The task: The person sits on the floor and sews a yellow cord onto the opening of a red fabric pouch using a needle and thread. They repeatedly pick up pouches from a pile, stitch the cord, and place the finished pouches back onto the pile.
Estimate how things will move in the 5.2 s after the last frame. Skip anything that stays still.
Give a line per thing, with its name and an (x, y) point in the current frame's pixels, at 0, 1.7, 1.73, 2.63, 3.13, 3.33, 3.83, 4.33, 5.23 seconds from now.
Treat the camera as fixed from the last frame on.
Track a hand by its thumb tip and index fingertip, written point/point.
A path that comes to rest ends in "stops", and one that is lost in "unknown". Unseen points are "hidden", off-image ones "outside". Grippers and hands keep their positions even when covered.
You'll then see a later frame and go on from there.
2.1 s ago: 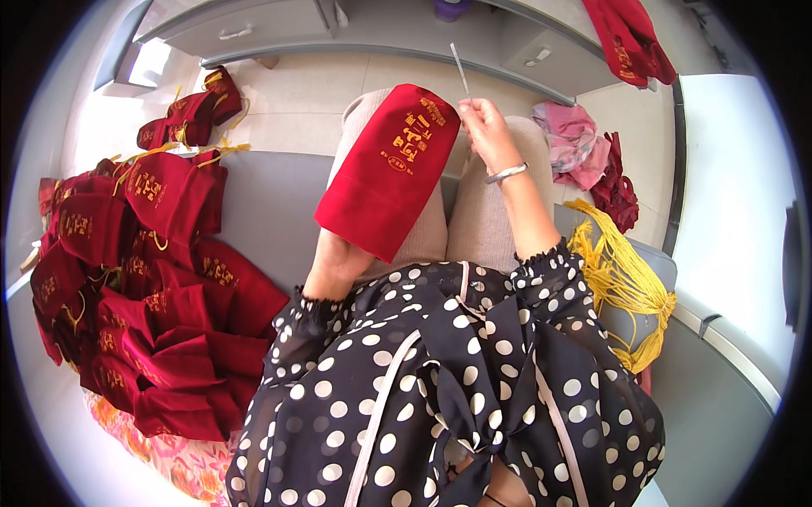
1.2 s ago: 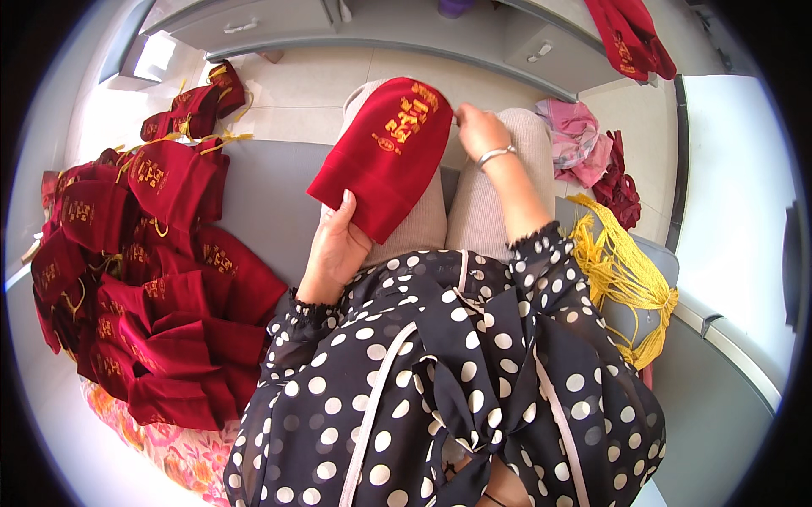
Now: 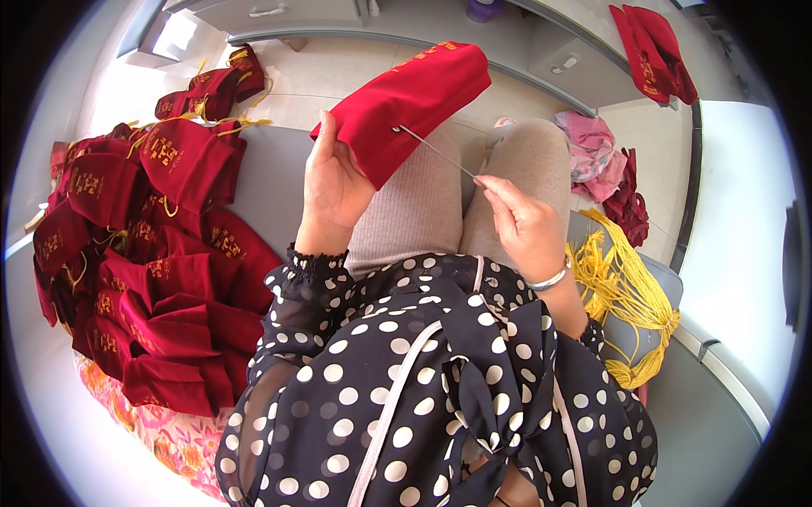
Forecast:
red fabric pouch with gold lettering: (400, 108) (431, 133) (431, 133) (415, 115) (414, 118) (411, 118) (403, 120) (425, 117) (447, 153)
long metal threading needle: (439, 153) (415, 143) (414, 143) (386, 147) (392, 158) (388, 158) (380, 155) hidden hidden
yellow tasseled cord: hidden hidden hidden hidden (594, 262) (592, 261) (596, 253) (526, 169) (533, 169)
left hand: (325, 115)/(361, 100) (418, 147)/(415, 130) (418, 146)/(415, 129) (368, 126)/(373, 119) (364, 127)/(372, 121) (362, 128)/(370, 122) (356, 130)/(364, 124) (375, 139)/(374, 127) (421, 164)/(418, 150)
right hand: (491, 196)/(484, 180) (464, 189)/(439, 150) (464, 189)/(439, 150) (447, 192)/(453, 149) (579, 285)/(589, 281) (581, 280)/(589, 283) (586, 242)/(588, 243) (387, 104)/(388, 96) (396, 123)/(387, 116)

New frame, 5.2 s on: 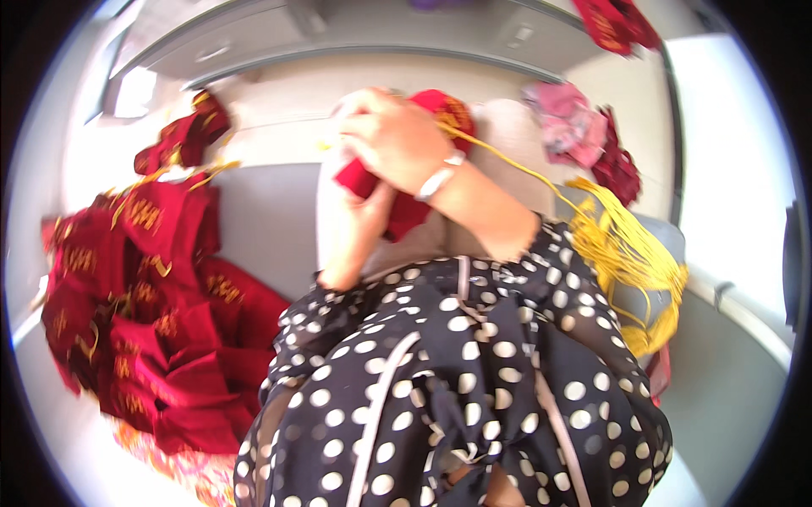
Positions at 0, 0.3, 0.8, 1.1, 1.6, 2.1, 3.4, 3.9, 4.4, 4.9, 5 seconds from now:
red fabric pouch with gold lettering: (412, 158) (399, 159) (390, 167) (403, 157) (400, 156) (398, 156) (402, 152) (382, 152) (326, 125) (289, 141) (294, 144)
long metal threading needle: hidden hidden (372, 192) (378, 191) (377, 192) (375, 194) (401, 163) (422, 184) (441, 192) (612, 150) (618, 152)
yellow tasseled cord: (501, 156) (495, 155) (520, 171) (502, 164) (501, 163) (500, 161) (476, 141) (460, 144) (403, 110) (424, 101) (428, 102)
left hand: (389, 175)/(383, 162) (370, 175)/(367, 163) (366, 178)/(360, 160) (369, 173)/(363, 155) (364, 170)/(360, 155) (362, 169)/(359, 153) (382, 156)/(383, 138) (351, 139)/(353, 120) (297, 131)/(304, 111) (246, 143)/(252, 126) (249, 145)/(255, 126)
right hand: (353, 142)/(343, 137) (324, 128)/(326, 120) (396, 94)/(403, 84) (576, 163)/(596, 150) (584, 191)/(592, 185) (606, 220)/(606, 206) (442, 221)/(437, 215) (458, 230)/(456, 218) (487, 227)/(485, 215) (619, 200)/(609, 195) (623, 197)/(613, 191)

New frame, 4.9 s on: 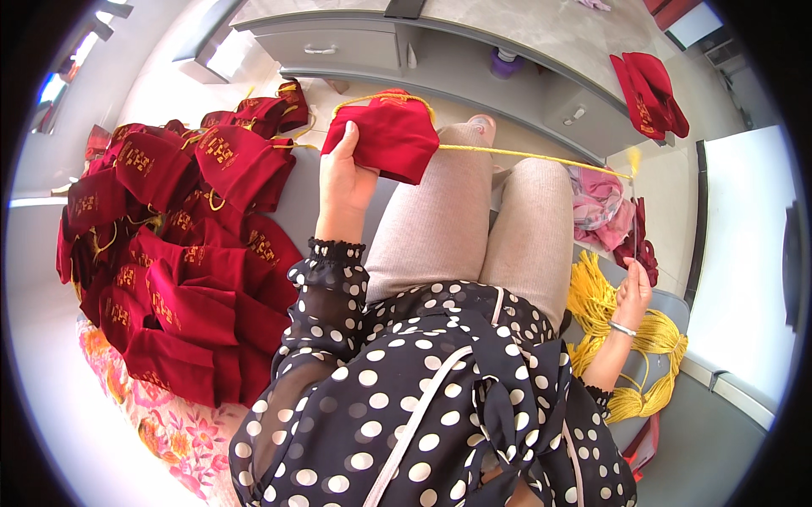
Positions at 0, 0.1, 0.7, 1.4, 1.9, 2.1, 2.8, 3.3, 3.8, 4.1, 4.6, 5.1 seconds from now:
red fabric pouch with gold lettering: (384, 134) (388, 138) (385, 137) (439, 153) (431, 160) (430, 140) (482, 180) (483, 176) (487, 186) (480, 199) (477, 155) (476, 145)
long metal threading needle: (633, 221) (638, 223) (668, 238) (706, 238) (686, 165) (671, 136) (538, 100) (505, 114) (495, 108) (471, 165) (459, 166) (466, 175)
yellow tasseled cord: (488, 150) (491, 152) (506, 152) (576, 190) (555, 173) (543, 134) (569, 113) (548, 134) (515, 157) (467, 131) (429, 119) (426, 110)
left hand: (351, 121)/(359, 111) (354, 122)/(362, 112) (353, 128)/(360, 116) (354, 137)/(419, 128) (446, 214)/(442, 187) (446, 171)/(439, 153) (454, 148)/(471, 154) (465, 169)/(476, 163) (472, 185)/(475, 179) (466, 169)/(471, 166) (459, 138)/(460, 128) (459, 128)/(460, 120)
right hand: (633, 264)/(625, 260) (637, 263)/(629, 258) (660, 263)/(653, 256) (690, 260)/(684, 243) (672, 206)/(661, 191) (662, 174)/(655, 157) (515, 119)/(506, 113) (486, 149)/(479, 138) (501, 81)/(488, 89) (476, 156)/(474, 148) (467, 239)/(467, 245) (481, 238)/(490, 249)

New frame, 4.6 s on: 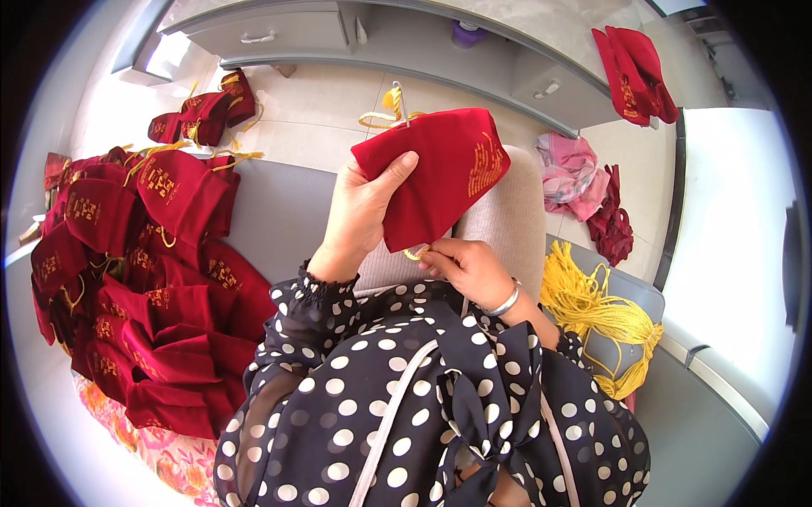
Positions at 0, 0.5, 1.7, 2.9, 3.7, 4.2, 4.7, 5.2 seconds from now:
red fabric pouch with gold lettering: (434, 171) (432, 158) (317, 100) (357, 121) (434, 181) (431, 188) (415, 184) (420, 194)
long metal threading needle: (415, 171) (424, 178) (585, 193) (461, 102) (525, 77) (478, 94) (451, 100) (430, 129)
yellow tasseled cord: (378, 119) (374, 107) (451, 113) (442, 132) (468, 110) (445, 142) (461, 101) (436, 156)
left hand: (411, 154)/(412, 138) (410, 140)/(413, 127) (279, 88)/(287, 90) (369, 167)/(386, 148) (392, 163)/(408, 155) (400, 179)/(416, 173) (414, 198)/(414, 175) (411, 194)/(410, 179)
right hand: (428, 255)/(429, 257) (443, 249)/(454, 258) (584, 238)/(573, 238) (465, 166)/(462, 162) (506, 93)/(495, 86) (466, 109)/(462, 110) (424, 159)/(426, 150) (436, 108)/(425, 106)

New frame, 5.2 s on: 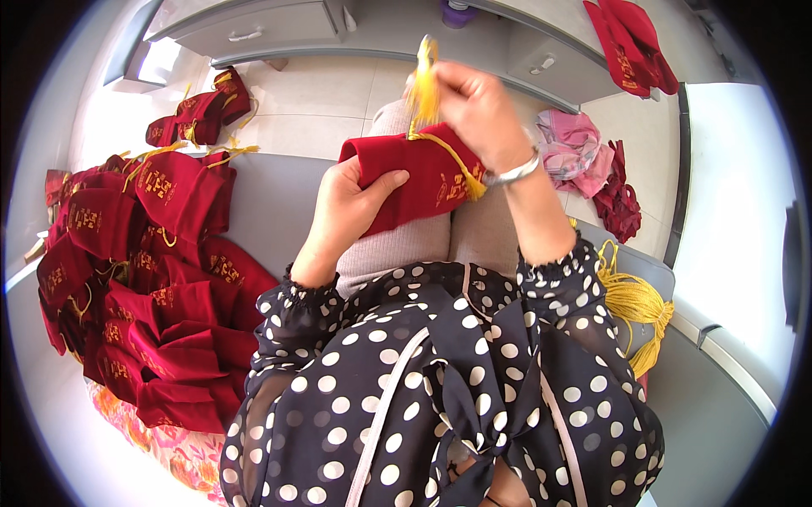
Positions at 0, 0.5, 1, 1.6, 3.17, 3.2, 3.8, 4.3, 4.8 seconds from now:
red fabric pouch with gold lettering: (412, 175) (419, 161) (414, 152) (414, 146) (380, 128) (383, 130) (369, 125) (388, 130) (388, 129)
long metal threading needle: (416, 108) (397, 169) (408, 170) (418, 184) (442, 213) (445, 216) (525, 222) (435, 167) (431, 171)
yellow tasseled cord: (425, 134) (411, 114) (415, 105) (397, 91) (337, 82) (336, 85) (452, 180) (426, 143) (415, 154)
left hand: (402, 175)/(402, 160) (388, 147)/(389, 131) (390, 134)/(387, 120) (391, 132)/(389, 116) (329, 114)/(331, 109) (333, 115)/(335, 109) (322, 124)/(323, 113) (381, 140)/(368, 117) (395, 145)/(375, 119)
right hand: (421, 86)/(410, 86) (446, 195)/(454, 195) (436, 236)/(439, 244) (445, 225)/(436, 230) (473, 239)/(465, 248) (477, 241)/(469, 250) (550, 251)/(543, 264) (473, 214)/(466, 231) (468, 208)/(465, 216)

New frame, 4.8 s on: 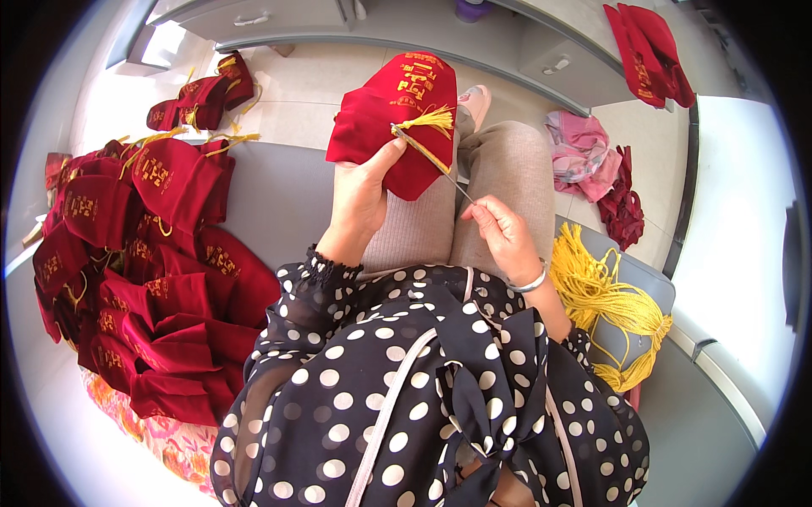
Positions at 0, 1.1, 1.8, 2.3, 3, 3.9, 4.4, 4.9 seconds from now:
red fabric pouch with gold lettering: (396, 123) (403, 123) (399, 159) (403, 159) (254, 122) (160, 187) stops
long metal threading needle: (438, 169) (439, 154) (448, 145) (470, 124) outside (428, 70) (430, 79) (430, 86)
yellow tasseled cord: (421, 150) (422, 149) (451, 199) (455, 210) (345, 193) (213, 146) stops
red fabric pouch with gold lettering: (165, 342) (165, 342) (165, 342) (165, 342) (165, 342) (165, 342) (165, 342) (89, 335)
left hand: (402, 141)/(382, 112) (421, 150)/(405, 122) (358, 183)/(365, 164) (358, 191)/(355, 176) (213, 189)/(206, 180) (183, 271)/(195, 242) (147, 291)/(160, 271) (92, 330)/(88, 315)
right hand: (474, 210)/(470, 217) (483, 197)/(482, 199) (484, 162)/(476, 163) (478, 133)/(478, 132) (426, 43)/(414, 42) (450, 118)/(440, 118) (452, 127)/(441, 128) (454, 133)/(443, 135)

